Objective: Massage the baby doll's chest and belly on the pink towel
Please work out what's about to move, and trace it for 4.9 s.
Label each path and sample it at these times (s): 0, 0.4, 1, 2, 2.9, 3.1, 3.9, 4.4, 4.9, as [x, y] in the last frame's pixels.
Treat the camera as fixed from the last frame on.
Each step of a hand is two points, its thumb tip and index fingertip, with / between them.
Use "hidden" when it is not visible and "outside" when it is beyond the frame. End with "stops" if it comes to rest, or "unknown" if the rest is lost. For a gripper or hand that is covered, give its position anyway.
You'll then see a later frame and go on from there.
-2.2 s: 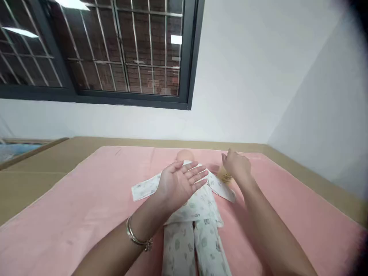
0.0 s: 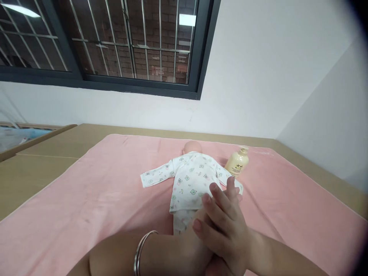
right hand: outside/[189, 231] [202, 196]/[203, 177] [199, 162]/[197, 156] [194, 171]/[189, 159] [200, 159]/[200, 152] [195, 168]/[196, 158] [194, 165]/[195, 156] [199, 163]/[198, 155] [198, 165]/[197, 156]

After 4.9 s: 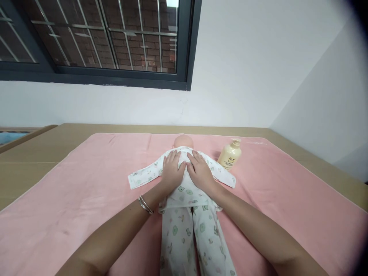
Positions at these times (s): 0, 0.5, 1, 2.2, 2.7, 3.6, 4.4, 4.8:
right hand: [188, 163]/[187, 153] [186, 168]/[184, 157] [187, 165]/[185, 155] [189, 166]/[187, 156] [188, 167]/[186, 156] [185, 169]/[184, 157] [192, 162]/[189, 154] [193, 161]/[190, 151]

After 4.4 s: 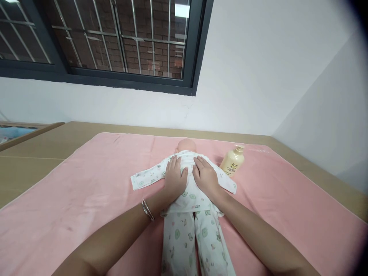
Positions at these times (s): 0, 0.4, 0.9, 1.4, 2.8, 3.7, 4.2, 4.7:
left hand: [185, 168]/[182, 158] [185, 168]/[183, 158] [184, 168]/[185, 158] [184, 167]/[185, 158] [214, 138]/[224, 142] [188, 151]/[203, 154] [176, 147]/[206, 151] unknown
right hand: [195, 165]/[193, 157] [196, 164]/[195, 154] [190, 169]/[188, 157] [189, 169]/[188, 155] [233, 145]/[233, 147] [221, 150]/[215, 138] outside/[184, 199] [213, 222]/[227, 165]

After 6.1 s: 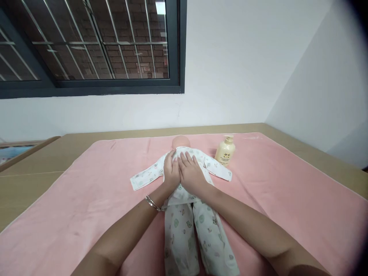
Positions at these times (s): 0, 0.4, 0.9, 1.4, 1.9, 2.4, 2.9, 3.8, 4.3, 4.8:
left hand: [175, 158]/[176, 150] [178, 161]/[178, 153] [179, 165]/[184, 156] [182, 166]/[180, 156] [180, 161]/[178, 153] [178, 160]/[179, 153] [180, 162]/[179, 154] [179, 159]/[176, 153] [184, 169]/[181, 160] [181, 160]/[178, 152]
right hand: [180, 168]/[177, 157] [182, 162]/[181, 152] [185, 158]/[186, 150] [185, 158]/[185, 150] [184, 164]/[183, 155] [182, 168]/[181, 157] unknown

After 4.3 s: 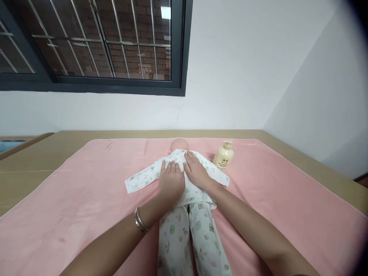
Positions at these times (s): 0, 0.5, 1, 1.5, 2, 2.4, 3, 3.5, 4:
left hand: [182, 173]/[179, 164] [179, 164]/[177, 156] [179, 165]/[176, 155] [180, 163]/[179, 157] [181, 168]/[178, 165] [179, 162]/[177, 156] [180, 163]/[179, 160] [177, 164]/[177, 157] [173, 164]/[173, 156]
right hand: [185, 164]/[185, 154] [183, 164]/[184, 155] [184, 164]/[185, 154] [184, 169]/[184, 160] [185, 164]/[185, 156] [184, 169]/[182, 161] [185, 164]/[183, 157] [185, 165]/[183, 156] [181, 170]/[178, 159]

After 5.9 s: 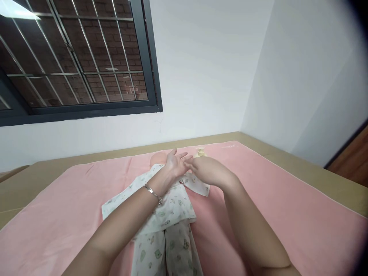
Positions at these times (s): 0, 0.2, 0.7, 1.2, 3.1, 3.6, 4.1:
left hand: [177, 149]/[189, 152] [179, 146]/[189, 147] [178, 148]/[188, 149] [155, 167]/[167, 167] unknown
right hand: [191, 168]/[187, 172] [197, 154]/[195, 156] [192, 151]/[194, 152] [186, 160]/[193, 156] [131, 225]/[131, 182] [145, 202]/[138, 198] [157, 189]/[158, 176]

